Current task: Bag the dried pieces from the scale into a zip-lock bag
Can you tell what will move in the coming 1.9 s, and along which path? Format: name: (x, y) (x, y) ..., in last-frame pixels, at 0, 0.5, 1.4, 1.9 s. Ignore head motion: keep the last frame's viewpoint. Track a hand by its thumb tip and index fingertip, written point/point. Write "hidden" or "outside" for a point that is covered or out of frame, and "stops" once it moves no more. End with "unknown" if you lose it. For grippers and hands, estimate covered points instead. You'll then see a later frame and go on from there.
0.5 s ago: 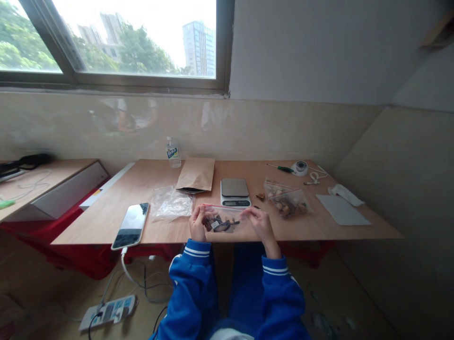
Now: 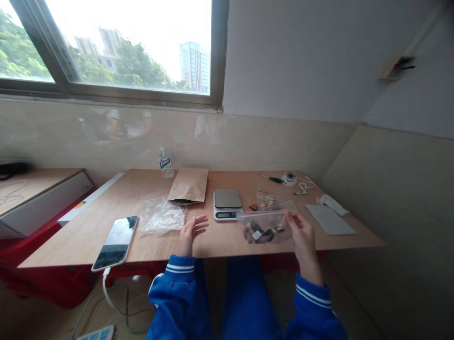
clear zip-lock bag of dark dried pieces: (264, 229) (283, 213) (288, 217) (288, 217)
small bunch of dark dried pieces: (250, 221) (250, 221) (234, 195) (233, 198)
left hand: (196, 217)/(204, 217) (183, 216)/(189, 219) (180, 221)/(186, 224) (181, 221)/(186, 224)
right hand: (285, 213)/(284, 212) (283, 214)/(288, 209) (235, 193)/(234, 195) (253, 210)/(248, 206)

